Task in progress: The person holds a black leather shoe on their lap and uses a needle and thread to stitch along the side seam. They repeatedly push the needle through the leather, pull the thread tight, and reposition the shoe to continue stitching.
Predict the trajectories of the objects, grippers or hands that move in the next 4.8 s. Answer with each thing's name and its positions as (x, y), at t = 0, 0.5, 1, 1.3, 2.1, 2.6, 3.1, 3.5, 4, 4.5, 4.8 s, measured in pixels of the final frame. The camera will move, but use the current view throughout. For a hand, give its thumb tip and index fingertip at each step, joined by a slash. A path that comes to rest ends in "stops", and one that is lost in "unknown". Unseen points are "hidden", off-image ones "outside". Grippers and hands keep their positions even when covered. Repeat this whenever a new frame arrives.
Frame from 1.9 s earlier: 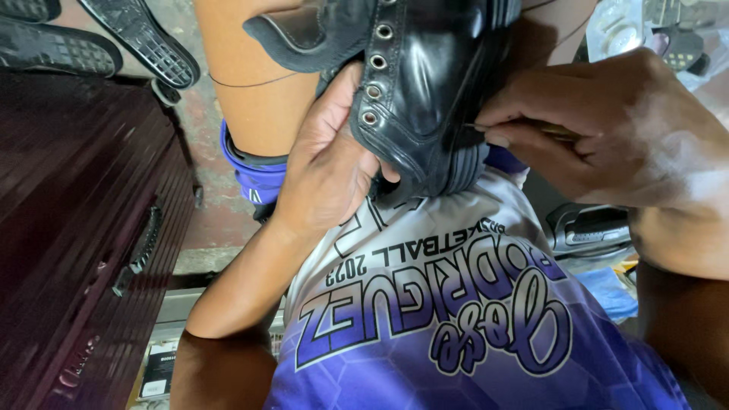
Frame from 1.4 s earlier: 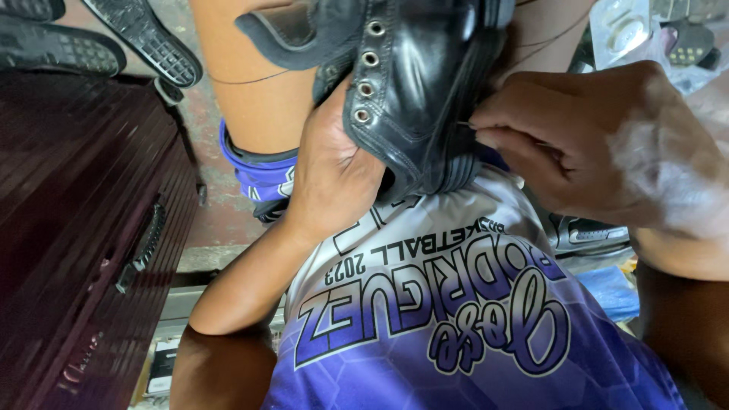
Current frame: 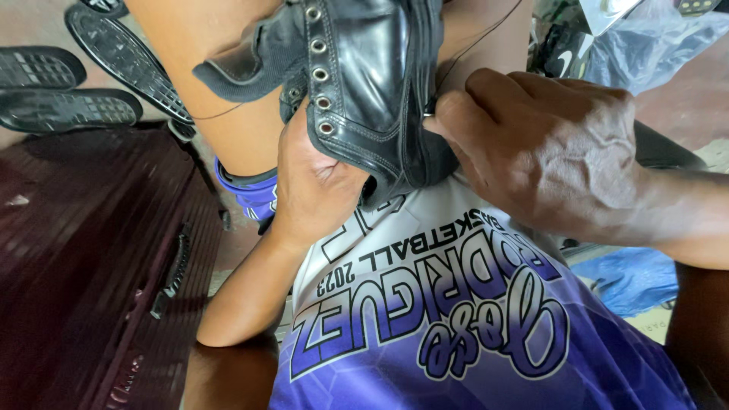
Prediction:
black leather shoe: (370, 74) (365, 82) (371, 85) (371, 84) (355, 88) (357, 84) (368, 82) (367, 68) (338, 78) (375, 89) (382, 109)
stitching awl needle: (432, 116) (429, 114) (435, 113) (436, 114) hidden hidden (514, 104) (505, 107) (480, 81) (470, 79) (465, 78)
black thread: (473, 43) (468, 45) (488, 32) (478, 41) (219, 114) (473, 47) (231, 105) (208, 129) (165, 140) (173, 135) (163, 138)
left hand: (380, 136)/(372, 107) (382, 144)/(376, 118) (382, 143)/(371, 116) (384, 143)/(360, 94) (376, 148)/(362, 109) (378, 142)/(370, 115) (363, 145)/(365, 104) (396, 145)/(390, 82) (267, 191)/(244, 179) (337, 142)/(323, 77) (340, 110)/(342, 92)
right hand: (444, 123)/(478, 129) (452, 147)/(528, 122) (447, 124)/(474, 96) (452, 120)/(477, 97) (435, 173)/(483, 115) (421, 130)/(442, 113) (436, 144)/(460, 61) (429, 158)/(419, 22) (436, 134)/(382, 33) (412, 132)/(362, 25) (413, 122)/(363, 32)

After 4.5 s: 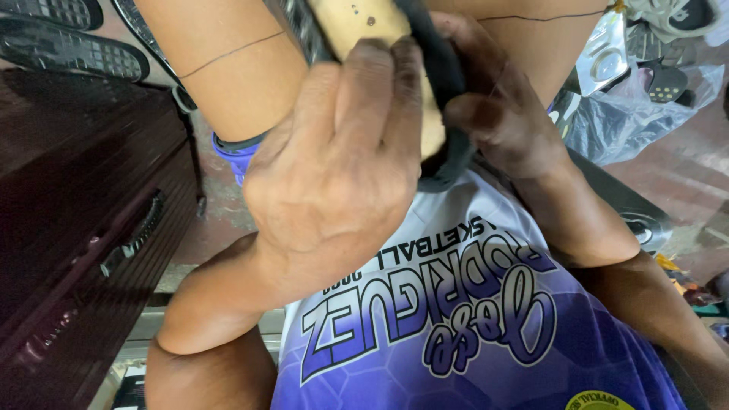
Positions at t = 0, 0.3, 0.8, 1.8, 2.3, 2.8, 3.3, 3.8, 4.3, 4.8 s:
black leather shoe: (421, 68) (417, 96) (426, 107) (423, 102) (393, 74) (416, 73) (399, 84) (371, 85) (260, 29) outside
stitching awl needle: (496, 89) (492, 86) (487, 101) hidden hidden hidden (516, 123) (523, 134) (687, 54) outside
black thread: (233, 52) (212, 63) (225, 51) (236, 52) (495, 13) (502, 22) (487, 30) (495, 24) hidden outside
left hand: (383, 102)/(389, 35) (386, 81)/(389, 67) (410, 81)/(390, 76) (402, 92)/(399, 80) (384, 100)/(382, 87) (408, 98)/(411, 72) (396, 100)/(389, 68) (352, 86)/(335, 26) (250, 10)/outside outside
right hand: (446, 115)/(410, 24) (444, 111)/(405, 34) (441, 123)/(411, 41) (433, 146)/(440, 50) (457, 115)/(479, 47) (462, 96)/(479, 85) (459, 100)/(470, 83) (473, 130)/(455, 93) unknown

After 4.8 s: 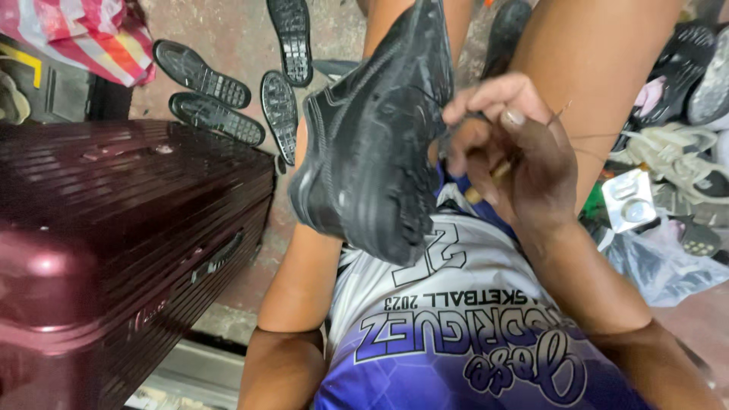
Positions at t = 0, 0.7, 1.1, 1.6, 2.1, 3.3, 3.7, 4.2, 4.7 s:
black leather shoe: (376, 131) (440, 88) (415, 90) (385, 105) (375, 106) (346, 102) (352, 107) (358, 102) (357, 114)
stitching awl needle: (507, 165) (568, 99) hidden hidden hidden (474, 112) (479, 115) (475, 132) (467, 121)
black thread: (587, 137) (599, 134) (606, 133) (571, 126) (561, 114) (558, 115) (565, 121) (559, 113) (551, 111)
left hand: (368, 123)/(375, 109) (431, 114)/(423, 83) (421, 112)/(414, 95) (405, 116)/(389, 97) (391, 129)/(378, 109) (329, 122)/(325, 106) (334, 124)/(309, 106) (360, 126)/(341, 93) (367, 134)/(351, 106)
right hand: (516, 109)/(483, 115) (509, 97)/(508, 83) (471, 99)/(472, 88) (448, 115)/(446, 109) (428, 119)/(439, 107) (411, 134)/(417, 85) (416, 130)/(425, 94) (419, 153)/(420, 104) (410, 148)/(417, 116)

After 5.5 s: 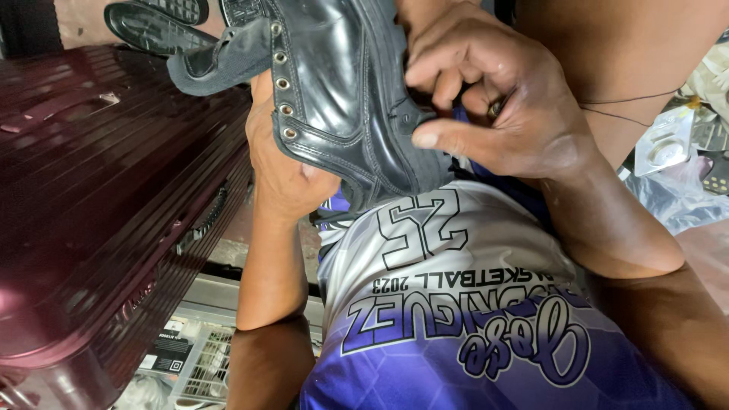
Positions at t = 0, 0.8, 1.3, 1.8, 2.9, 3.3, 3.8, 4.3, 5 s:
stitching awl needle: (496, 108) (521, 134) (527, 193) (499, 137) (438, 95) (428, 112) (453, 127) (452, 130) (475, 134)
black thread: (621, 102) (640, 94) (570, 99) (421, 87) hidden hidden hidden (414, 115) (418, 126)
left hand: (344, 134)/(333, 92) (365, 150)/(343, 95) (345, 134)/(318, 69) (341, 142)/(324, 88) (357, 134)/(337, 70) (361, 138)/(344, 81) (359, 141)/(337, 82) (361, 144)/(342, 92) (368, 147)/(348, 93)
right hand: (421, 134)/(425, 95) (469, 116)/(471, 100) (470, 225)/(451, 184) (496, 90)/(486, 79) (452, 100)/(440, 99) (463, 109)/(444, 97) (443, 132)/(429, 123) (447, 128)/(449, 122) (452, 130)/(460, 125)

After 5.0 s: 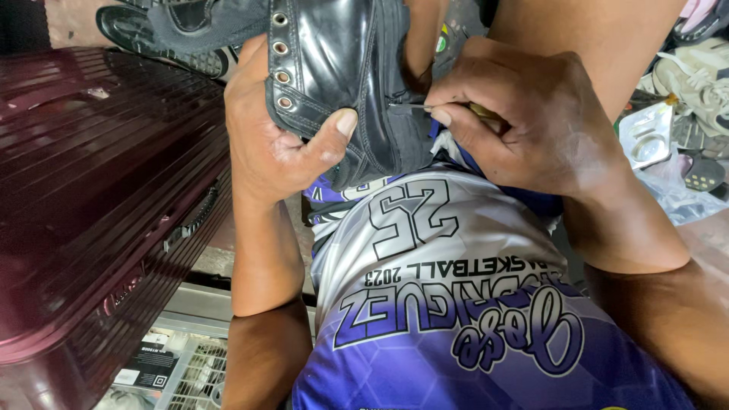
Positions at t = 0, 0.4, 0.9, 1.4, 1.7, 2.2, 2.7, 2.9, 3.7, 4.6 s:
black leather shoe: (339, 74) (343, 74) (339, 67) (385, 60) (539, 7) (526, 37) (474, 41) (487, 39) (469, 63) (442, 109)
stitching awl needle: (461, 109) (469, 113) hidden hidden hidden hidden hidden hidden hidden (509, 159)
black thread: (404, 93) (404, 98) (492, 79) (585, 58) outside outside (658, 107) (694, 106) (674, 91) (548, 99)
left hand: (355, 121)/(335, 70) (357, 123)/(340, 68) (350, 117)/(328, 61) (408, 142)/(377, 63) (581, 139)/outside (651, 83)/(669, 16) (433, 110)/(425, 115) (419, 95)/(411, 105) (446, 119)/(449, 111) (429, 157)/(438, 150)

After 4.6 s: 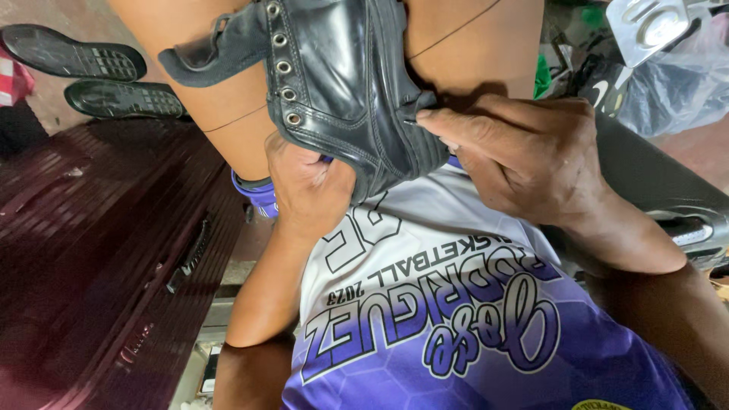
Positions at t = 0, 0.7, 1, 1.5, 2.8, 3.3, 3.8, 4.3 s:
black leather shoe: (342, 85) (360, 93) (376, 84) (387, 83) (374, 91) (376, 95) stops
stitching awl needle: (419, 122) (425, 126) (432, 123) hidden (438, 125) (431, 126) (431, 127) (426, 130)
black thread: (453, 32) (450, 41) (253, 121) (255, 125) (243, 121) stops
left hand: (349, 141)/(355, 131) (372, 159)/(366, 158) (386, 164)/(379, 157) (387, 163)/(377, 163) (364, 144)/(364, 120) (373, 146)/(372, 140) (329, 129)/(338, 128) (365, 128)/(362, 97)
right hand: (456, 129)/(427, 111) (471, 154)/(442, 126) (474, 164)/(461, 131) (466, 160)/(445, 136) (447, 140)/(466, 121) (440, 142)/(459, 124) (442, 142)/(459, 125) (436, 140)/(451, 124)

